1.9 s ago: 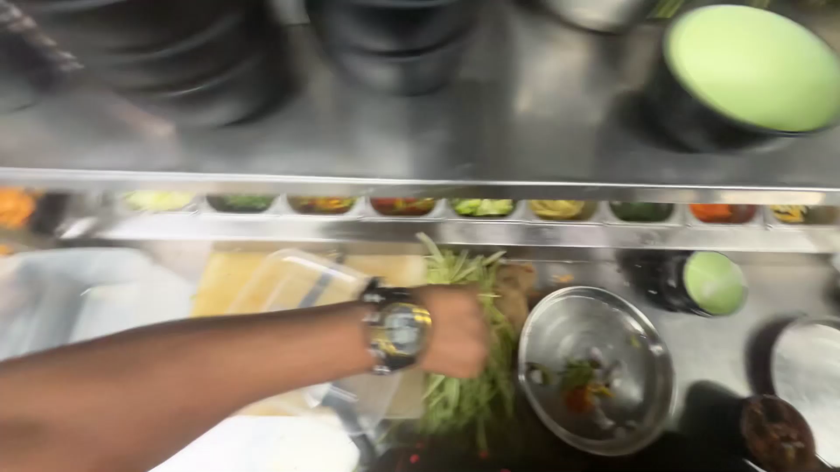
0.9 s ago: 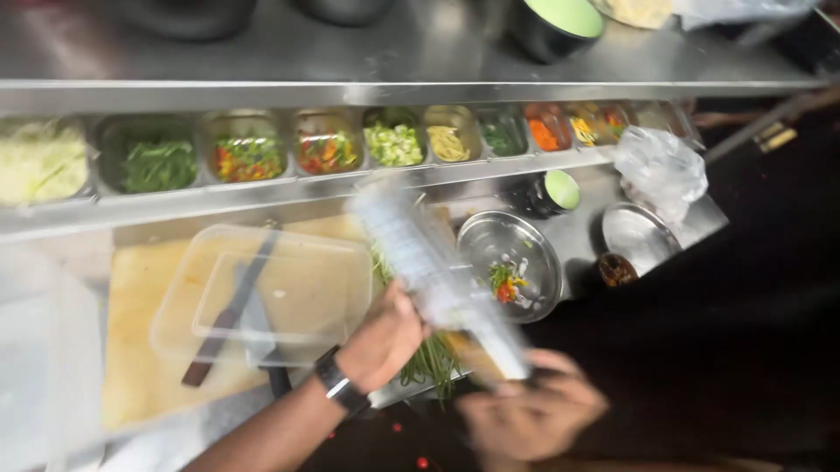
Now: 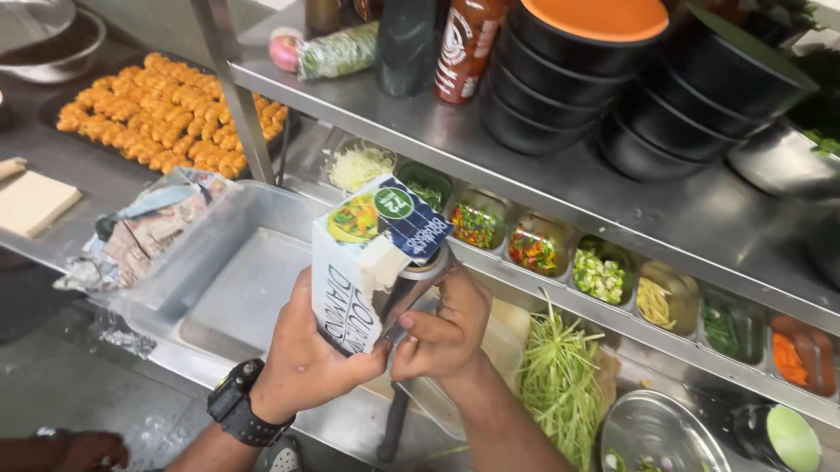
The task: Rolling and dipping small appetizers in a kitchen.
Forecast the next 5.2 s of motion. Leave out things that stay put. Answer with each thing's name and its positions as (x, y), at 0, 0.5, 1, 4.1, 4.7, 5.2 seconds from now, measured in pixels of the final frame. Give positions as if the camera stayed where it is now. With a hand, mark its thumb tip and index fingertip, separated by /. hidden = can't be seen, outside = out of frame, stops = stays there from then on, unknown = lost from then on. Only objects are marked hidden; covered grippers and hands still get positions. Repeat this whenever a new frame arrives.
aluminium foil box: (378, 262) (283, 286) (184, 305) (415, 315) stops
aluminium foil sheet: hidden (299, 231) (272, 273) (167, 212) (206, 248) (181, 228)
left hand: (383, 349)/(349, 267) (291, 312)/(277, 263) (207, 307)/(200, 281) (93, 267)/(107, 273) (138, 291)/(138, 305) (150, 226)/(156, 187)
right hand: (406, 327)/(411, 316) (312, 254)/(304, 244) (342, 236)/(332, 215) (228, 132)/(234, 124) (229, 287)/(228, 268) (198, 297)/(199, 258)

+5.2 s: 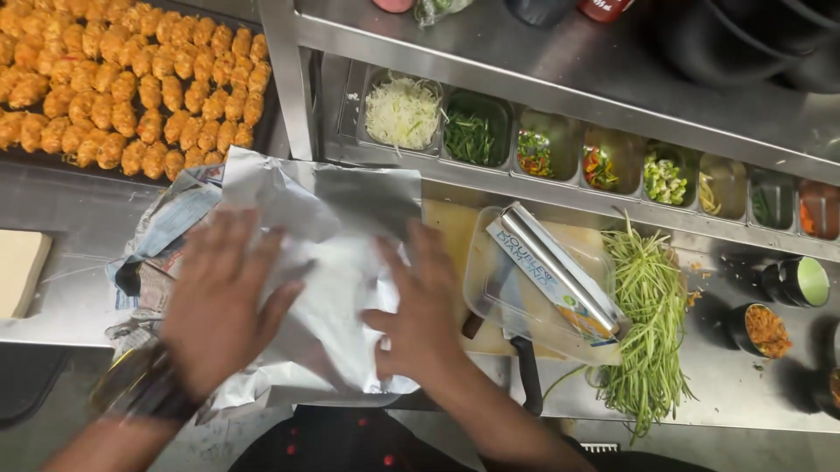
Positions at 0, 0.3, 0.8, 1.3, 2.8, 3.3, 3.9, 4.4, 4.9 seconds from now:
aluminium foil sheet: (328, 275) (335, 275) (339, 275) (333, 275) (317, 294) (329, 265) (324, 287) (329, 290) (324, 271)
left hand: (295, 289)/(271, 231) (346, 286)/(341, 229) (337, 322)/(349, 247) (327, 330)/(338, 242) (308, 255)/(314, 222) (288, 326)/(291, 317) (325, 266)/(328, 240) (329, 298)/(315, 217) (313, 296)/(317, 283)
right hand: (382, 348)/(369, 305) (358, 337)/(354, 236) (355, 330)/(356, 233) (347, 306)/(354, 232) (353, 347)/(362, 268) (363, 341)/(352, 313) (334, 304)/(343, 247) (340, 308)/(340, 258) (368, 345)/(359, 332)

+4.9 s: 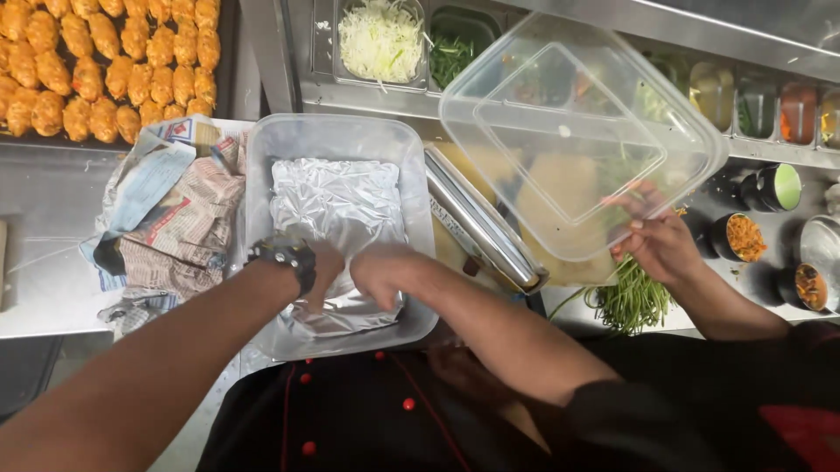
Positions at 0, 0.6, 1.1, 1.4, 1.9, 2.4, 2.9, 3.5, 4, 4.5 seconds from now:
aluminium foil sheet: (336, 236) (343, 249) (384, 220) (450, 218) (535, 270) (371, 343) (341, 255) stops
clear plastic tub: (339, 236) (339, 236) (371, 226) (429, 227) (509, 289) (299, 397) (296, 247) stops
left hand: (324, 262)/(324, 248) (335, 314)/(329, 291) (148, 452)/(137, 447) (11, 469)/(0, 458) (35, 441)/(35, 431) outside outside outside outside (221, 36)/(200, 28)
right hand: (391, 302)/(378, 291) (414, 316)/(401, 313) (421, 290)/(390, 275) (459, 258)/(450, 222) (467, 356)/(478, 317) (244, 441)/(237, 414) (221, 366)/(216, 347) (146, 451)/(146, 425) outside outside

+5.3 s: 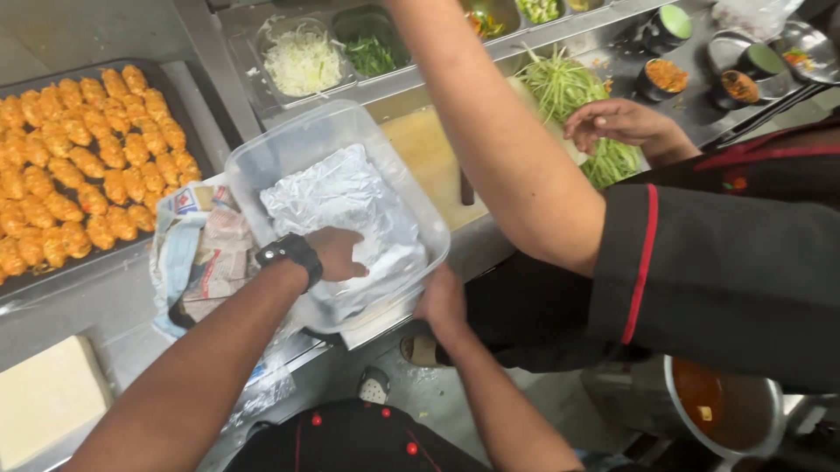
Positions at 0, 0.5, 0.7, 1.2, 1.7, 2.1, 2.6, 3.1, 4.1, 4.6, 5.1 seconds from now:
clear plastic tub: (339, 214) (341, 206) (336, 209) (343, 236) (336, 237) (344, 218) (351, 206) (366, 209) (380, 215) stops
rolled spring roll: outside outside outside outside outside outside outside outside outside outside (14, 382)
left hand: (365, 268)/(359, 236) (399, 261)/(386, 243) (383, 251)/(370, 225) (371, 268)/(358, 238) (365, 261)/(352, 234) (338, 240)/(336, 225) (358, 209)/(352, 198) (355, 222)/(350, 211) (166, 319)/(159, 289) outside (53, 364)/(58, 337)
right hand: (417, 298)/(430, 270) (421, 281)/(436, 249) (434, 293)/(440, 281) (438, 223)/(442, 224) (458, 238)/(466, 231) (424, 284)/(442, 257) (439, 272)/(451, 246) (446, 280)/(462, 241) (420, 321)/(419, 306) (203, 416)/(187, 405) (153, 425)/(122, 414)

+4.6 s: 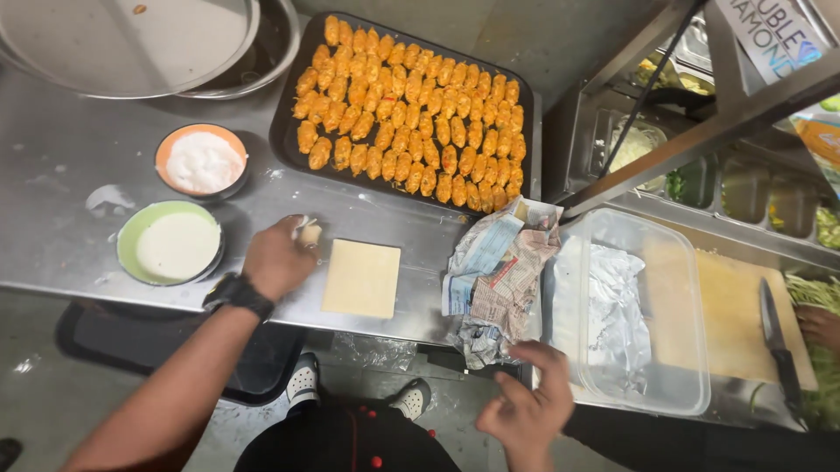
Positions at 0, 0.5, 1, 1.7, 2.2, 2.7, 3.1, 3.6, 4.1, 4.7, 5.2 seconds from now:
rolled spring roll: (308, 235) (416, 275) (565, 331) (652, 297) (648, 277) (644, 255) stops
left hand: (316, 248)/(308, 218) (412, 270)/(412, 249) (553, 319)/(555, 294) (635, 297)/(642, 292) (642, 293)/(645, 291) (379, 328)/(372, 299) (194, 298)/(182, 284) outside/(47, 215) (12, 288)/(28, 275) (263, 299)/(271, 281) (265, 300)/(272, 282)
right hand: (496, 392)/(503, 379) (472, 374)/(479, 356) (556, 406)/(582, 393) outside outside unknown

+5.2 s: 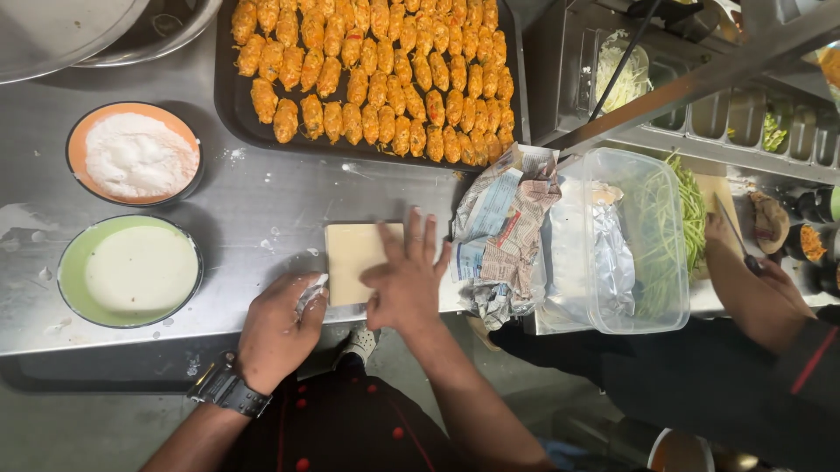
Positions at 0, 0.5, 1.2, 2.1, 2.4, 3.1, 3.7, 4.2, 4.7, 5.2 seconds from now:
orange filling piece: (264, 100) (264, 100) (264, 100) (264, 100) (264, 100) (264, 100) (340, 205) (399, 287) stops
left hand: (321, 295)/(321, 275) (315, 306)/(308, 274) (313, 310)/(308, 279) (312, 297)/(311, 279) (312, 297)/(311, 277) (343, 176)/(340, 152) (283, 81)/(257, 64) (395, 304)/(406, 279) (377, 309)/(392, 291) (388, 304)/(397, 291)
right hand: (380, 309)/(366, 292) (249, 330)/(207, 249) (262, 325)/(241, 248) (372, 315)/(358, 302) (358, 316)/(347, 291) (435, 315)/(438, 310) (429, 311)/(435, 315) (420, 314)/(432, 286) (416, 313)/(418, 298) (415, 317)/(416, 306)

